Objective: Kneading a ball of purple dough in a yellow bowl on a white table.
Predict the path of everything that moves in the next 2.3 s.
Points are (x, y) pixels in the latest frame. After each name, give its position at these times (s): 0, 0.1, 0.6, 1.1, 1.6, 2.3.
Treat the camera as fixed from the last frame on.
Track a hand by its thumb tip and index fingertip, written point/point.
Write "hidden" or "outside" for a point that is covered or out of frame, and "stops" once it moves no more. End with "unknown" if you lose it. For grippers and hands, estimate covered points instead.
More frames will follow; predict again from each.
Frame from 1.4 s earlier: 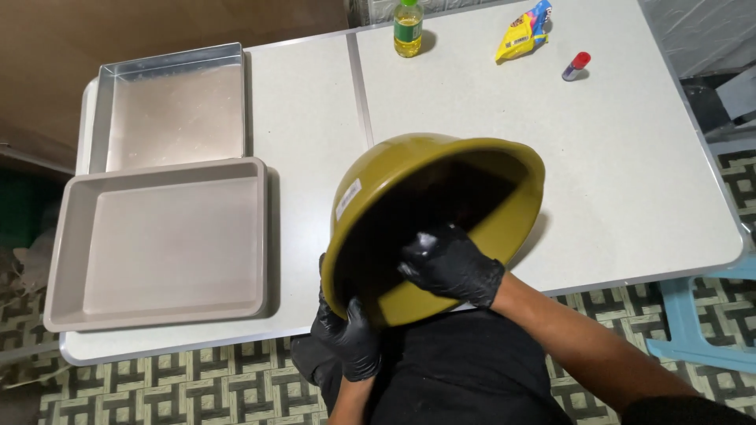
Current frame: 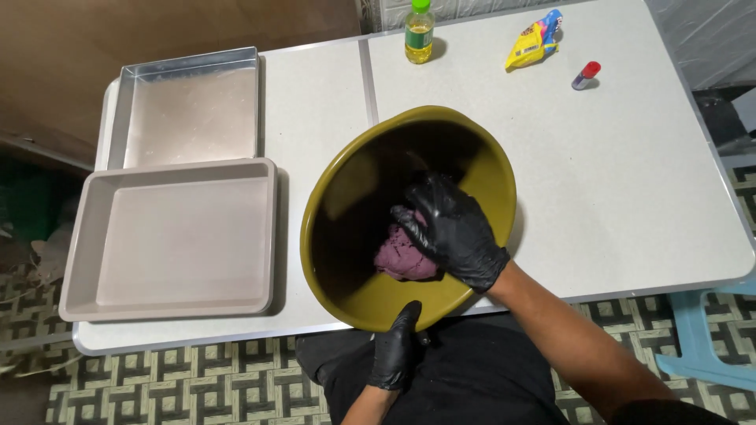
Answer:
yellow plastic bowl: (409, 218) (411, 218) (417, 218) (419, 217) (407, 219) (427, 221)
purple dough ball: (408, 250) (410, 250) (410, 249) (403, 259) (396, 273) (384, 223)
left hand: (416, 303)/(418, 304) (416, 302)/(417, 300) (421, 302)/(423, 301) (435, 303)/(437, 338) (428, 311)/(418, 294) (437, 319)/(439, 306)
right hand: (395, 211)/(406, 192) (401, 205)/(413, 189) (404, 219)/(420, 221) (378, 280)/(399, 251) (379, 280)/(380, 251) (383, 255)/(369, 227)

